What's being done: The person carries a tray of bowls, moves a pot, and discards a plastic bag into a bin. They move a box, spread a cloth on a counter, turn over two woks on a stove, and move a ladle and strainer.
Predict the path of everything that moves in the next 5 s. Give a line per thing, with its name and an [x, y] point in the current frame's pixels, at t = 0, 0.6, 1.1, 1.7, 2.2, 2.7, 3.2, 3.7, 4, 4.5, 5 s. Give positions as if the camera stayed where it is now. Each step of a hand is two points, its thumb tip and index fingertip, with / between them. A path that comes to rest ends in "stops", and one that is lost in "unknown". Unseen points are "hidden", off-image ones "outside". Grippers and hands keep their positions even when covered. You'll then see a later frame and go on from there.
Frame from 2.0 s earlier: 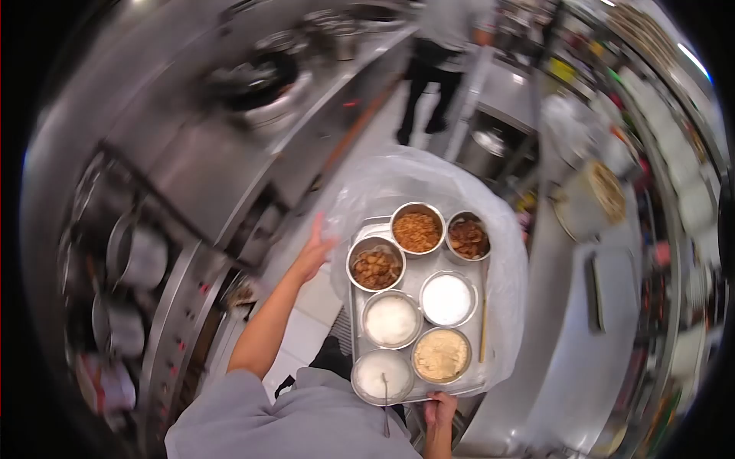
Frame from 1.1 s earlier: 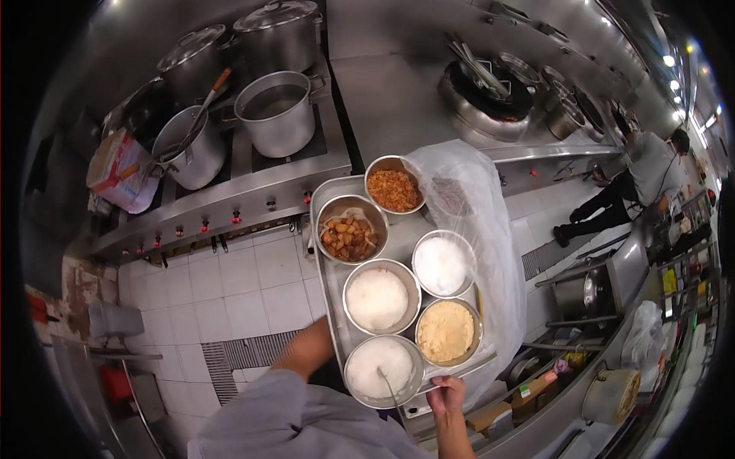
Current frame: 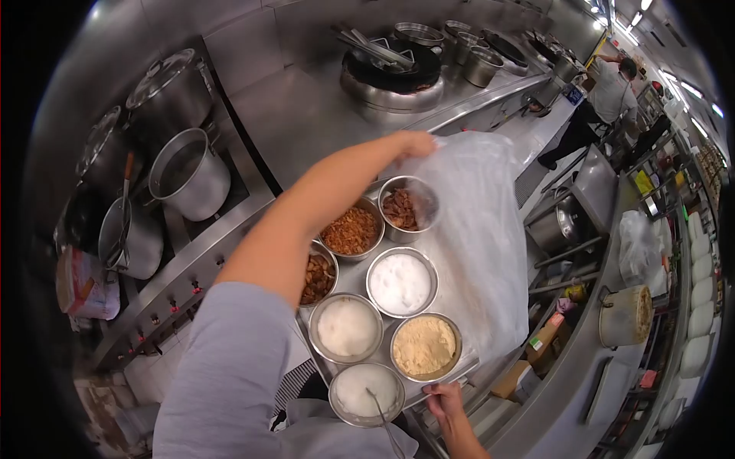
metal tray of seasoning bowls: [379, 301] [338, 243] [336, 192] [323, 158] [309, 160] [325, 157] stops
translucent plastic bag: [477, 235] [482, 319] [442, 221] [432, 160] [424, 161] [409, 212] [319, 317] [226, 401] [192, 412] [180, 286] [182, 236]
left hand: [437, 148]/[434, 152] [538, 341]/[539, 334] [489, 223]/[484, 226] [461, 162]/[458, 172] [456, 159]/[453, 168] [412, 180]/[407, 192] [266, 358]/[269, 349] [201, 425]/[197, 418] [189, 390]/[192, 390] [165, 261]/[163, 254] [152, 203]/[152, 205]
right hand: [429, 385]/[428, 365] [373, 319]/[378, 300] [375, 237]/[378, 230] [355, 184]/[369, 186] [343, 182]/[360, 189] [380, 311]/[369, 299] [333, 359]/[328, 350] [255, 389]/[246, 384] [269, 293]/[267, 280] [209, 143]/[220, 128] [205, 126]/[210, 131]

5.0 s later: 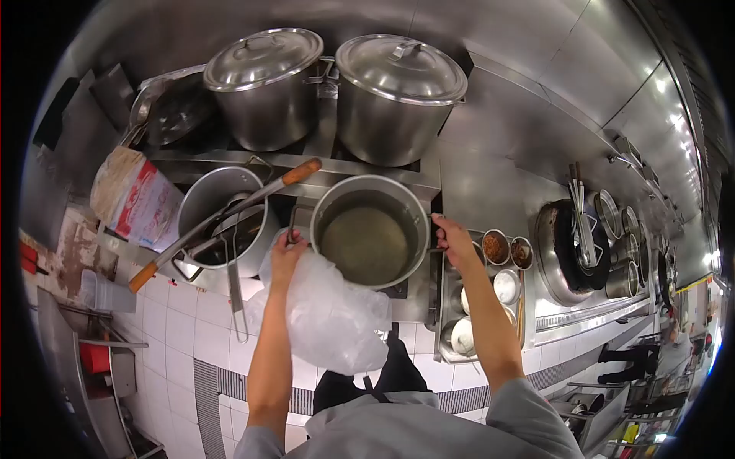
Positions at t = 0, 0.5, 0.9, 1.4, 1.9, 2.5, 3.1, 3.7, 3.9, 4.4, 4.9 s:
translucent plastic bag: [327, 316] [369, 309] [447, 250] [462, 210] [446, 212] [406, 296] [217, 453] [223, 415] [208, 394] [256, 403] [262, 404]
open aluminium pot of liquid: [369, 232] [395, 225] [475, 174] [510, 157] [496, 161] [490, 187] stops
left hand: [304, 235]/[298, 228] [331, 238]/[324, 235] [431, 184]/[423, 171] [469, 153]/[469, 147] [458, 148]/[456, 147] [442, 276]/[465, 251] [235, 437]/[232, 428] [229, 396]/[228, 390] [226, 383]/[225, 377] [268, 398]/[266, 391] [277, 398]/[275, 391]
right hand: [438, 212]/[436, 218] [475, 175]/[472, 189] [544, 140]/[535, 154] [561, 142]/[554, 154] [546, 147]/[538, 156] [553, 182]/[554, 170] [267, 374]/[252, 347] [390, 404]/[396, 386] [408, 411]/[418, 398] outside outside

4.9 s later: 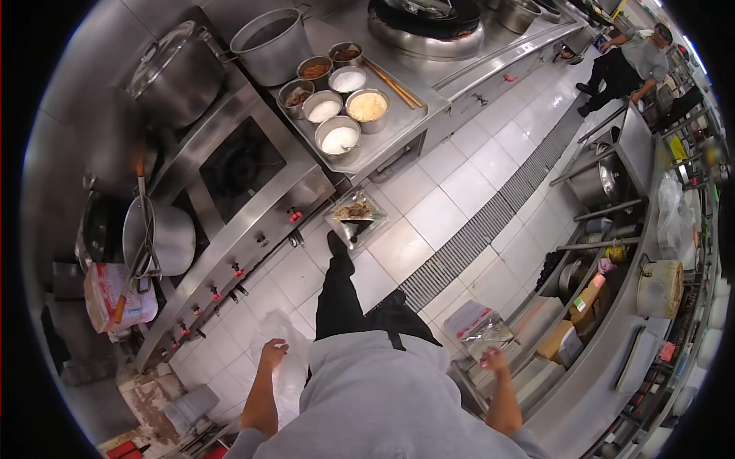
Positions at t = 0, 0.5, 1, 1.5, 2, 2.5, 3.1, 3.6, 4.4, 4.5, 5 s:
translucent plastic bag: [281, 358] [304, 354] [285, 366] [291, 338] [298, 374] [309, 398] [286, 382] [263, 351] [267, 339] [271, 332] [291, 336]
left hand: [287, 344]/[284, 340] [314, 347]/[311, 343] [295, 353]/[292, 352] [306, 337]/[303, 334] [312, 374]/[310, 372] [321, 393]/[321, 391] [299, 376]/[297, 374] [266, 338]/[265, 336] [276, 330]/[274, 329] [282, 327]/[280, 325] [302, 336]/[299, 334]
right hand: [486, 349]/[485, 347] [513, 312]/[519, 303] [499, 278]/[505, 264] [485, 376]/[483, 377] [533, 297]/[539, 287] [431, 263]/[433, 256] [394, 261]/[400, 255] [448, 294]/[456, 284] [428, 242]/[432, 238] [427, 247]/[430, 244] [432, 253]/[435, 250]

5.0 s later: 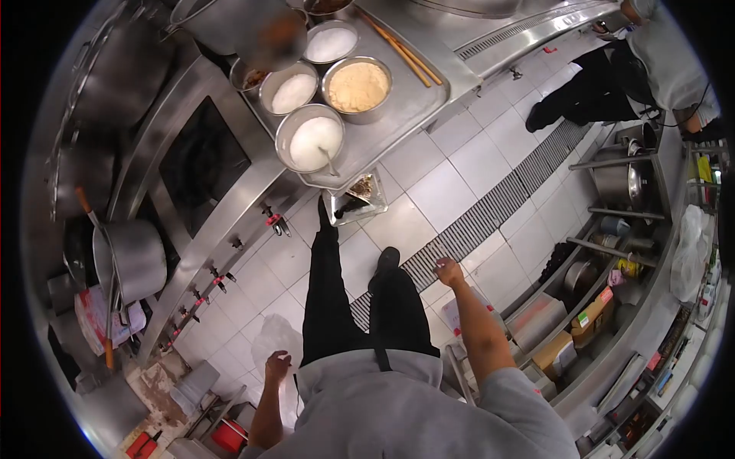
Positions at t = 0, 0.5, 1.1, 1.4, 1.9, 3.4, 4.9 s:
translucent plastic bag: [278, 356] [296, 378] [297, 361] [292, 358] [292, 360] [217, 409] outside
left hand: [290, 356]/[287, 352] [308, 384]/[305, 381] [307, 369]/[310, 363] [306, 364]/[306, 359] [306, 358]/[303, 354] [237, 375]/[235, 372] outside/[262, 458]
right hand: [433, 264]/[437, 258] [394, 212]/[397, 208] [457, 268]/[460, 262] [492, 285]/[495, 280] [459, 293]/[463, 285] [399, 368]/[409, 352] outside

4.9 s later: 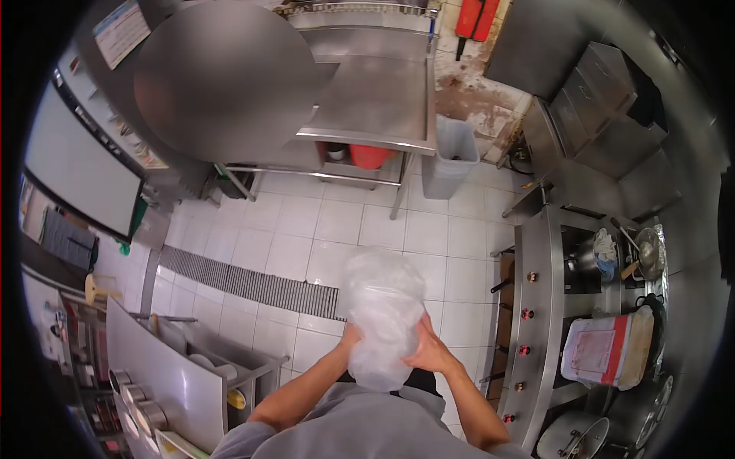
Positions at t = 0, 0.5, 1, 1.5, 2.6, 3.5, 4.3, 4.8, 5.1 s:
translucent plastic bag: [382, 316] [522, 126] [457, 129] [459, 108] [461, 89] [461, 89] hidden hidden hidden
grey plastic bin: [450, 156] [450, 156] [450, 156] [450, 156] [446, 116] stops
left hand: [378, 319]/[383, 314] [432, 119]/[427, 106] [441, 105]/[426, 95] [440, 103]/[424, 96] [441, 101]/[428, 92] [444, 98]/[435, 90] [491, 262]/[516, 278] [467, 249]/[475, 254] [466, 309]/[476, 314]
right hand: [397, 355]/[402, 316] [514, 162]/[526, 156] [455, 155]/[453, 156] [455, 136]/[453, 138] [452, 117]/[455, 121] [502, 229]/[506, 235] [356, 324]/[356, 331] [303, 340]/[300, 341] [314, 346]/[313, 344]

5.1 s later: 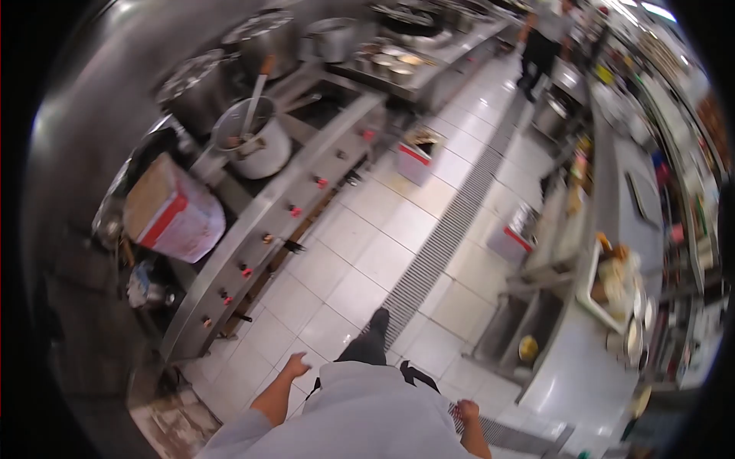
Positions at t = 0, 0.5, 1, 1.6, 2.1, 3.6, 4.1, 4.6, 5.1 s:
plastic-wrapped box with cardboard top: [173, 210] [173, 210] [173, 210] [173, 219] [244, 261] [507, 171] [529, 194] [529, 194] hidden
left hand: [311, 365]/[304, 349] [316, 267]/[312, 256] [157, 271]/[158, 270] [133, 226]/[144, 237] [219, 258]/[223, 270] [516, 147]/[511, 144] [505, 157]/[505, 153] [416, 149]/[411, 150] [424, 286]/[414, 283]
right hand: [457, 397]/[458, 398] [474, 319]/[477, 317] [327, 218]/[324, 207] [163, 194]/[177, 174] [278, 225]/[293, 191] [533, 145]/[538, 154] [523, 154]/[532, 159] [518, 203]/[522, 203] [505, 194]/[505, 192]

